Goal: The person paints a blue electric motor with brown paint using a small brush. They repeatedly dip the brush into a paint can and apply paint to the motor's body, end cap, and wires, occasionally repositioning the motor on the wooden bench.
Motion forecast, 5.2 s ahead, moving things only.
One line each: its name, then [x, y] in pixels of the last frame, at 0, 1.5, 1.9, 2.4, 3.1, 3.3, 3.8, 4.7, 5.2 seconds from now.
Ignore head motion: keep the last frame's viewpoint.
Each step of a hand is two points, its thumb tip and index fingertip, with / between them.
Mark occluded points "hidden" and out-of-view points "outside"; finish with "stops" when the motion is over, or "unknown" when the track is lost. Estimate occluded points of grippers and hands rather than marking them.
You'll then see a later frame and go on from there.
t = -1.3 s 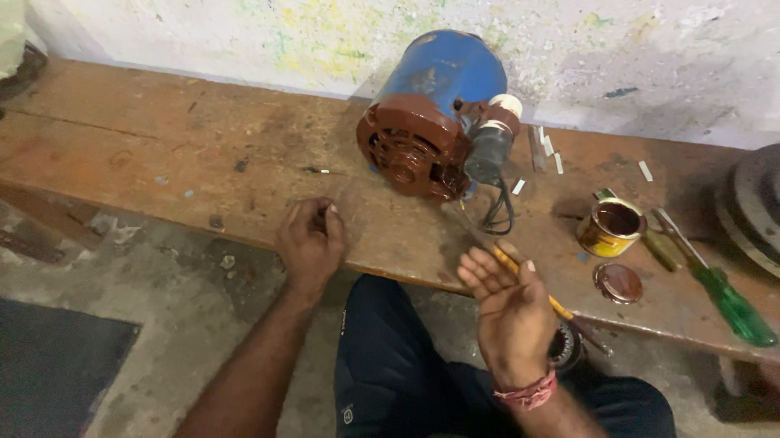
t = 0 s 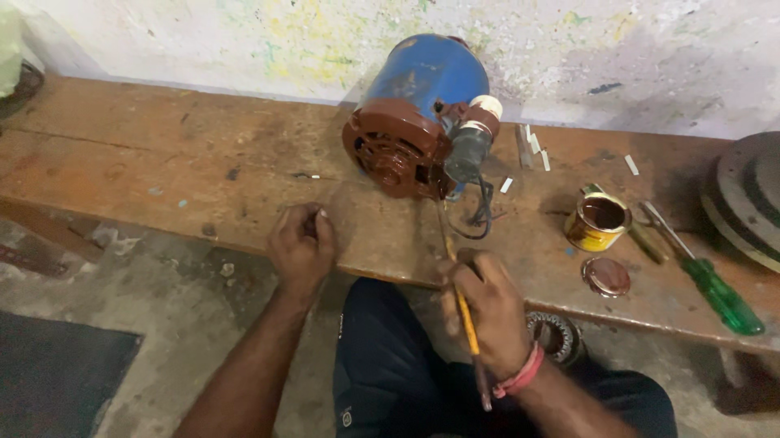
small paintbrush with orange handle: [463, 304] [556, 245] [534, 93] [518, 52] [339, 56] [417, 108] outside outside outside
left hand: [322, 212]/[317, 209] [322, 209]/[317, 206] [316, 198]/[310, 187] [320, 197]/[315, 191] [322, 197]/[315, 192] [321, 197]/[316, 192] stops
right hand: [448, 295]/[446, 271] [505, 201]/[515, 199] [463, 122]/[467, 115] [417, 110]/[434, 121] [345, 87]/[377, 81] [383, 99]/[386, 92] outside [444, 29]/[446, 38] outside

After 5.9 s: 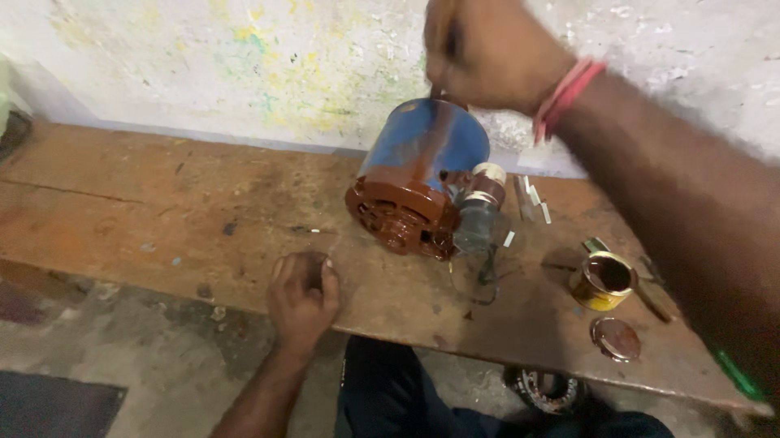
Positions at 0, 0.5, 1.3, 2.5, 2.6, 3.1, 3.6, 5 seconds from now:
small paintbrush with orange handle: [445, 24] [457, 24] [454, 66] [577, 78] [597, 85] [595, 77] [596, 123] [733, 283]
right hand: [430, 71]/[437, 72] [435, 62]/[440, 61] [434, 104]/[437, 107] [525, 95]/[532, 95] [524, 101]/[531, 105] [529, 89]/[533, 90] [539, 120]/[537, 123] [656, 296]/[669, 286]

